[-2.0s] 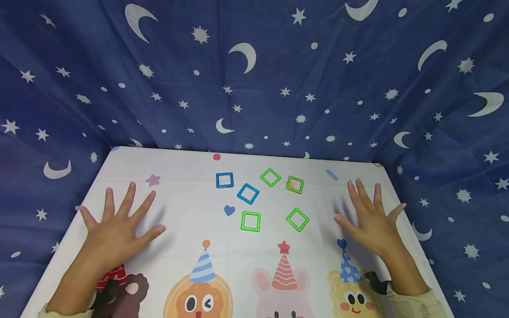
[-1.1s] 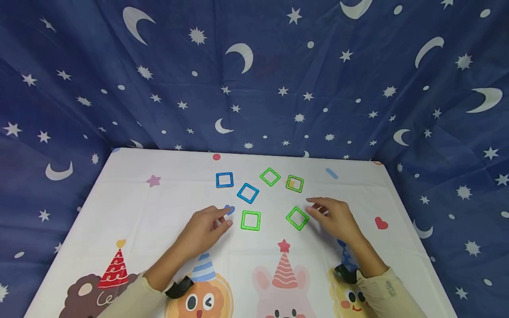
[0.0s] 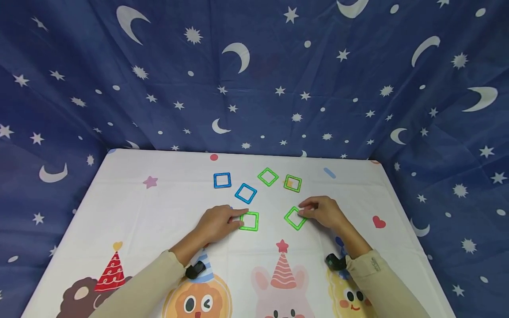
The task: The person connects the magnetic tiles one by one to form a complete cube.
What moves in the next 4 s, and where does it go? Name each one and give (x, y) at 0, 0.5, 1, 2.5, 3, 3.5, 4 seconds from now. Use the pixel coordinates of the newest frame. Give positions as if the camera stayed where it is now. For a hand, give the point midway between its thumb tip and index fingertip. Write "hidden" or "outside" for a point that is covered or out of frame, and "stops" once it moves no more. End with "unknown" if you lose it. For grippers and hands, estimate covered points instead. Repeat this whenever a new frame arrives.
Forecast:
green square magnetic tile: (296, 218) (295, 217) (294, 216) (280, 211) (268, 210) (266, 210) (261, 212)
right hand: (299, 209) (299, 213) (300, 214) (278, 211) (265, 208) (263, 210) (260, 211)

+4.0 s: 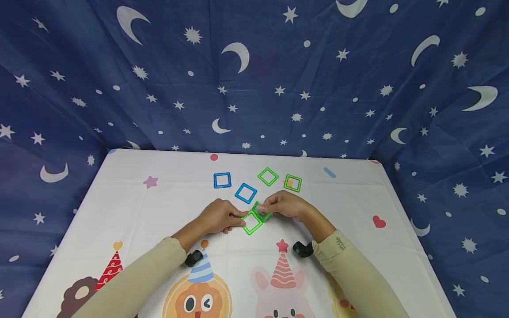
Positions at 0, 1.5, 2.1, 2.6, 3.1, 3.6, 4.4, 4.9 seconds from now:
green square magnetic tile: (251, 223) (252, 223) (252, 227) (253, 228) (254, 228) (260, 232) stops
left hand: (246, 219) (246, 219) (244, 220) (252, 207) (253, 210) (251, 215) (252, 220) (251, 221)
right hand: (260, 211) (260, 215) (261, 214) (261, 216) (262, 215) (263, 213) (271, 205) (295, 180)

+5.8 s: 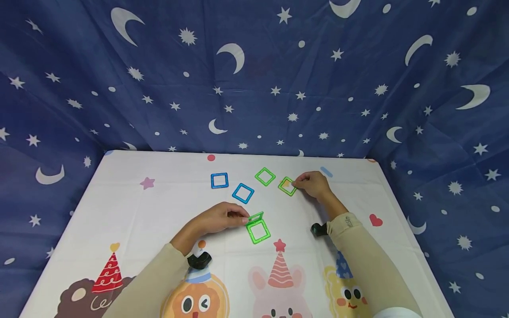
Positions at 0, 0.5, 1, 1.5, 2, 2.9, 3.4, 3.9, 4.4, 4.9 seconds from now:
green square magnetic tile: (255, 218) (255, 218) (255, 218) (255, 218) (255, 220) (254, 219) (255, 219) (255, 219) (244, 226) (245, 228)
green square magnetic tile: (288, 185) (289, 189) (287, 193) (288, 191) (282, 210) (272, 217) (268, 218) (266, 218) (256, 219) (255, 217)
right hand: (294, 184) (293, 186) (294, 191) (292, 193) (284, 207) (275, 218) (272, 222) (270, 222) (261, 221) (262, 216)

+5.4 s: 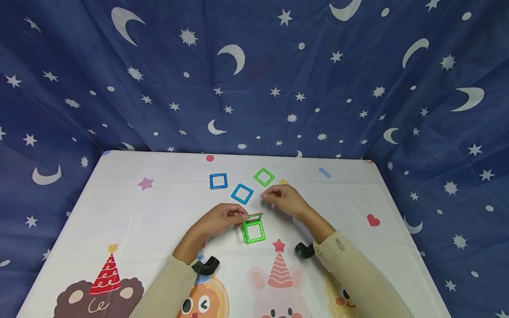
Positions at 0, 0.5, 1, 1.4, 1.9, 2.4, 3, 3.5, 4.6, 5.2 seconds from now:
green square magnetic tile: (264, 178) (264, 178) (264, 177) (264, 180) (273, 187) (275, 209) (272, 220) (267, 223) (264, 223) (259, 214)
right hand: (261, 197) (269, 176) (270, 178) (272, 182) (278, 189) (277, 210) (273, 224) (267, 229) (267, 232) (266, 217)

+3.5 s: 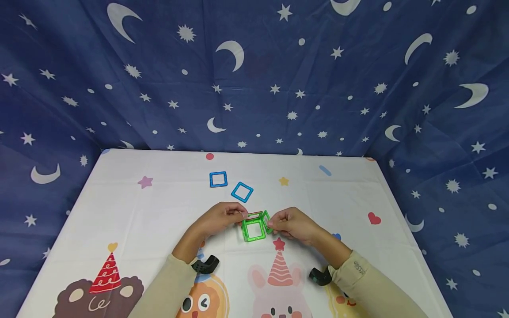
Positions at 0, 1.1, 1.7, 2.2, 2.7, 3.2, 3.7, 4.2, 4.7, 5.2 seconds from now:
green square magnetic tile: (244, 230) (245, 231) (252, 232) (256, 230) stops
green square magnetic tile: (266, 222) (264, 222) (259, 213) (257, 210) stops
right hand: (267, 228) (267, 231) (266, 216) (262, 209) (260, 209) (260, 209) (260, 205) (253, 190) (251, 190) (254, 194)

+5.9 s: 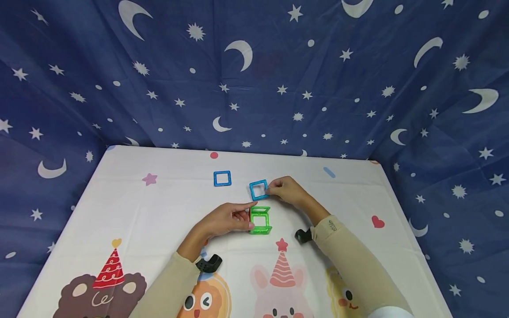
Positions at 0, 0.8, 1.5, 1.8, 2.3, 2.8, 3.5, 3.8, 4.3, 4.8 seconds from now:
blue square magnetic tile: (259, 190) (278, 209) (275, 218) (273, 219) stops
right hand: (266, 194) (283, 213) (279, 221) (277, 223) (273, 223) (273, 224) (272, 219) (271, 219) (271, 218) (272, 213)

